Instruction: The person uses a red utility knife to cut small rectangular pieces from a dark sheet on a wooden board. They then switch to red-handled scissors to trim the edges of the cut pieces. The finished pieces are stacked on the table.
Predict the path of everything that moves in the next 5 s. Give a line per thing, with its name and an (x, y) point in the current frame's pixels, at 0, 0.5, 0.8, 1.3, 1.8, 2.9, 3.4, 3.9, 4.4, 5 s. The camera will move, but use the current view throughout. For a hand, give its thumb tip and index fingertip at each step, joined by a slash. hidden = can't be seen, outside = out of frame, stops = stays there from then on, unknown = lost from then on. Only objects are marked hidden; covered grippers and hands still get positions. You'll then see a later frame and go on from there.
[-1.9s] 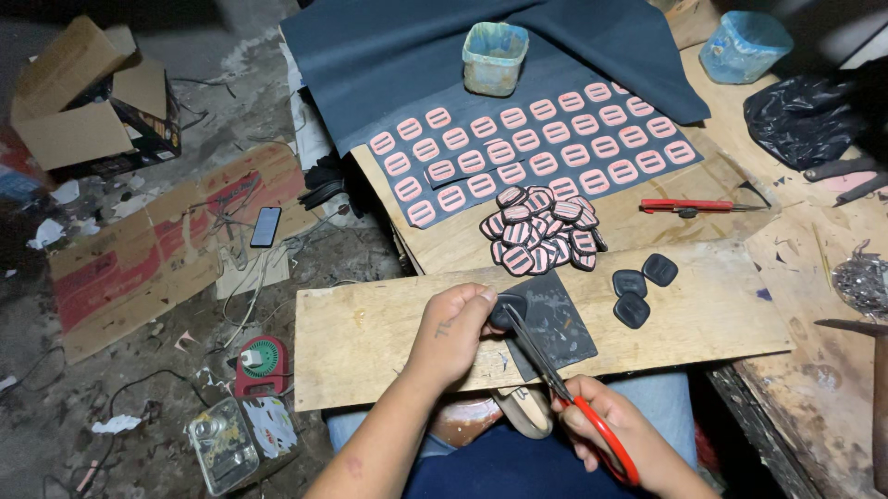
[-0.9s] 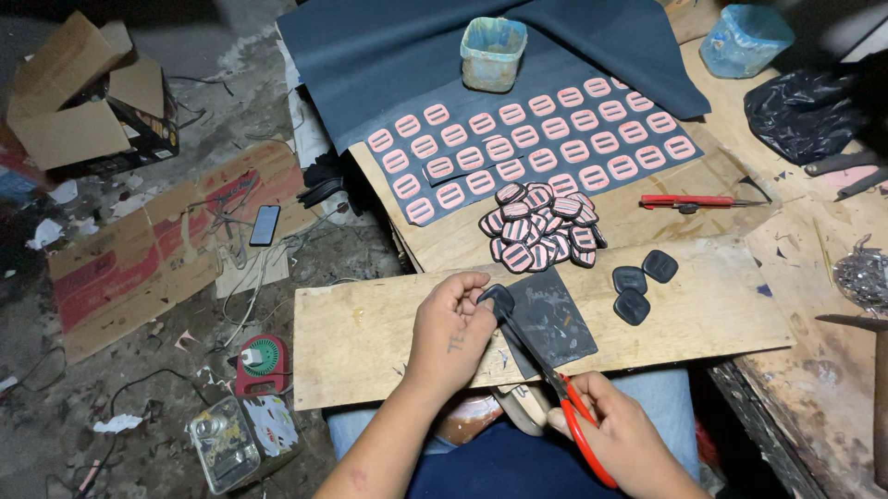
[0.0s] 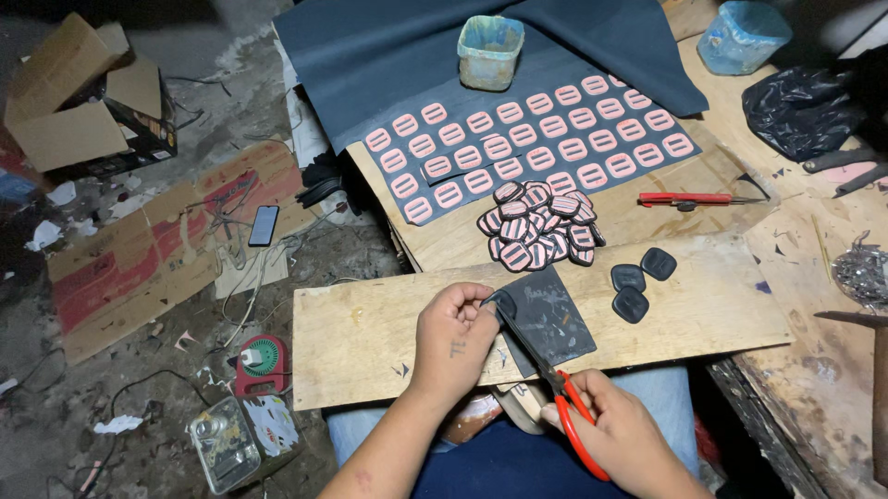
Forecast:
right hand: (548, 414)/(567, 399) (552, 415)/(562, 400) (552, 416)/(561, 405) (558, 419)/(572, 403) (559, 413)/(554, 405) (563, 398)/(553, 407) (560, 398)/(553, 411) (559, 402)/(559, 413) stops

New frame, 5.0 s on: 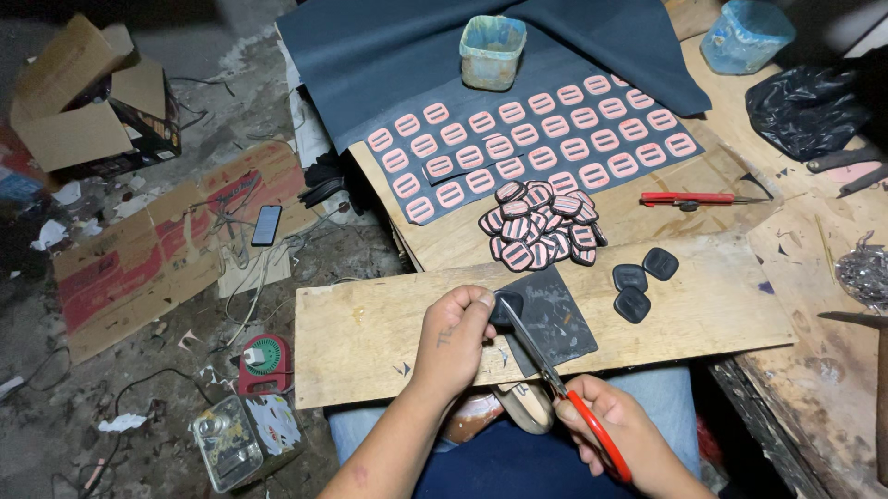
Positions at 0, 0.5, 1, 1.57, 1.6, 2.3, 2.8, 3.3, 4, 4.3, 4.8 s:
left hand: (489, 299)/(498, 309) (494, 304)/(489, 292) (484, 290)/(494, 300) (485, 296)/(499, 314) (485, 296)/(498, 315) (491, 308)/(490, 293) (491, 310)/(488, 292) (496, 314)/(495, 300) (493, 311)/(491, 301) stops
right hand: (560, 405)/(564, 416) (561, 409)/(562, 408) (562, 406)/(556, 409) (559, 410)/(561, 413) (559, 411)/(562, 414) (554, 418)/(569, 408) (550, 415)/(565, 406) (549, 415)/(565, 403) (552, 415)/(565, 402) (552, 411)/(570, 393) (556, 417)/(579, 391)

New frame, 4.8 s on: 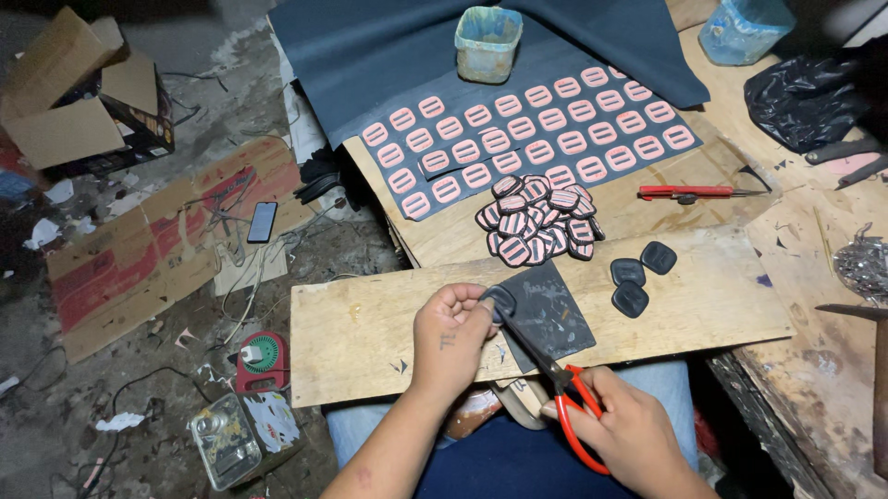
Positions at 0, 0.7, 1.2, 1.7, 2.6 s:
red-handled scissors: (561, 377) (606, 369) (595, 368) (563, 382) (566, 383)
black leather-covered buckle: (498, 302) (600, 280) stops
black leather-covered buckle: hidden hidden (503, 269) (500, 294) (508, 293)
left hand: (486, 300)/(484, 291) (527, 242)/(523, 229) (514, 275)/(511, 263) (500, 295)/(500, 276) (490, 284)/(494, 276)
right hand: (554, 412)/(577, 385) (586, 403)/(601, 377) (581, 396)/(583, 375) (559, 406)/(553, 396) (568, 399)/(555, 404)

